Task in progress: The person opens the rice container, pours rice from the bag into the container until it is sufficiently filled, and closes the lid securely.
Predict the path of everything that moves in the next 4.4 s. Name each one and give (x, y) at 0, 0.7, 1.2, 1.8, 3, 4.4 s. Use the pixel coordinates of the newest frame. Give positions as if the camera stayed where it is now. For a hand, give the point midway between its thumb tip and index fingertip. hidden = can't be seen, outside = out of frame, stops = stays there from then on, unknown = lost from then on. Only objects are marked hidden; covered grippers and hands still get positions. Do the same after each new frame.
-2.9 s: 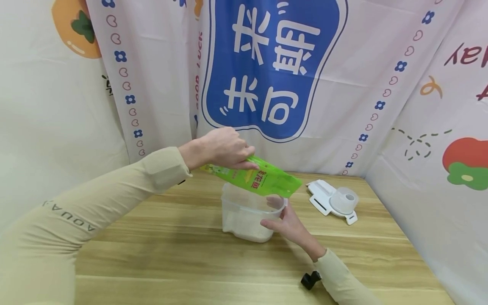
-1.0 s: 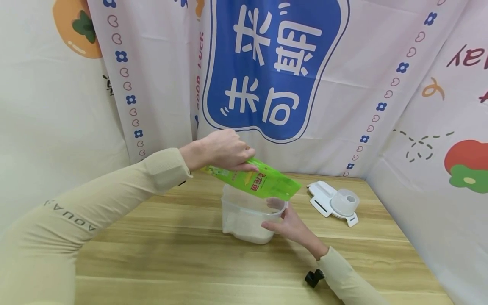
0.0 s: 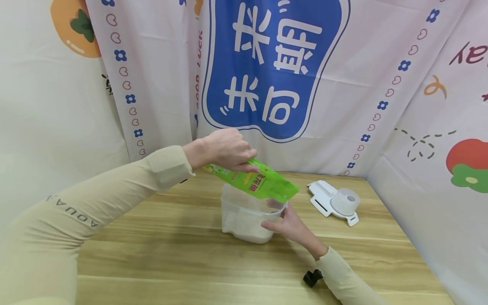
green rice bag: (249, 177) (248, 177) (247, 175) (248, 173) (242, 176) (237, 175)

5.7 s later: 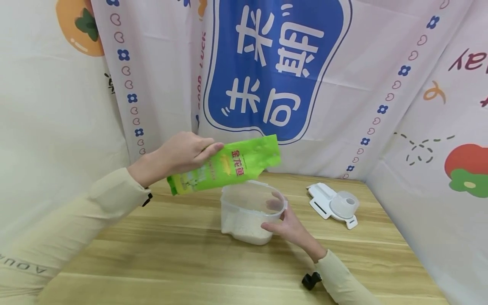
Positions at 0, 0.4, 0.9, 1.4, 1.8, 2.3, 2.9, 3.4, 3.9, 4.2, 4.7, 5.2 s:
green rice bag: (221, 165) (212, 167) (201, 180) (186, 189) (177, 201) (168, 204) (161, 212) stops
left hand: (210, 154) (192, 158) (185, 172) (176, 175) (167, 181) (157, 185) (151, 195) (154, 191) (168, 185) (180, 187) (203, 186) (216, 189)
right hand: (261, 207) (261, 207) (261, 207) (261, 207) (261, 207) (261, 207) (261, 207) (261, 208) (265, 209) (267, 208) (275, 207) (281, 202)

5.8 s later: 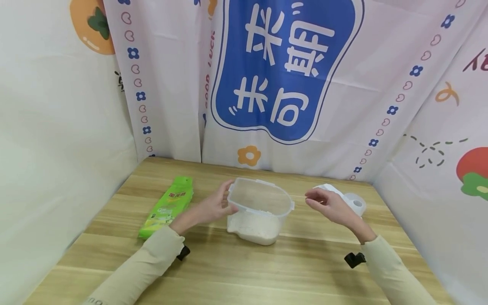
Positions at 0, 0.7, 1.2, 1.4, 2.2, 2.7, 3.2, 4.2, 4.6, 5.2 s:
white container lid with clear measuring cup: (345, 200) (345, 200) (345, 200) (345, 200) (340, 205) (340, 202) (338, 199) (332, 191) (323, 186) (308, 185)
right hand: (298, 198) (316, 193) (331, 189) (336, 190) (336, 198) (338, 193) (340, 186) (339, 179) (334, 175) (322, 170)

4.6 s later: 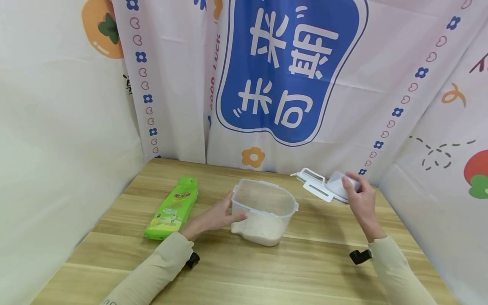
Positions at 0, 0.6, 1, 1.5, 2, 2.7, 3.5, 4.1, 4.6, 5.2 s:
white container lid with clear measuring cup: (326, 186) (312, 184) (295, 185) (276, 190) (268, 194) (265, 196) stops
clear plastic rice container: (263, 213) (263, 213) (262, 214) (261, 219) (260, 222) stops
left hand: (236, 200) (237, 201) (238, 201) (238, 201) (238, 201) (238, 202) (237, 200) (237, 201) (237, 201) (227, 195)
right hand: (338, 176) (326, 171) (313, 175) (294, 180) (286, 182) (282, 186) (280, 186) (280, 187) (279, 188) (286, 193)

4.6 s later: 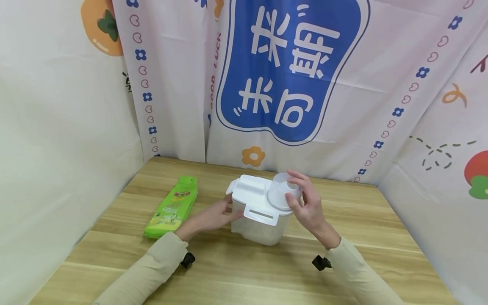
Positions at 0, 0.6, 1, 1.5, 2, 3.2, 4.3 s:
left hand: (237, 200) (227, 194) (228, 191) (234, 191) (235, 187) (243, 191) (244, 192)
right hand: (280, 187) (286, 192) (287, 199) (289, 209) (275, 213) (271, 206) (270, 205)

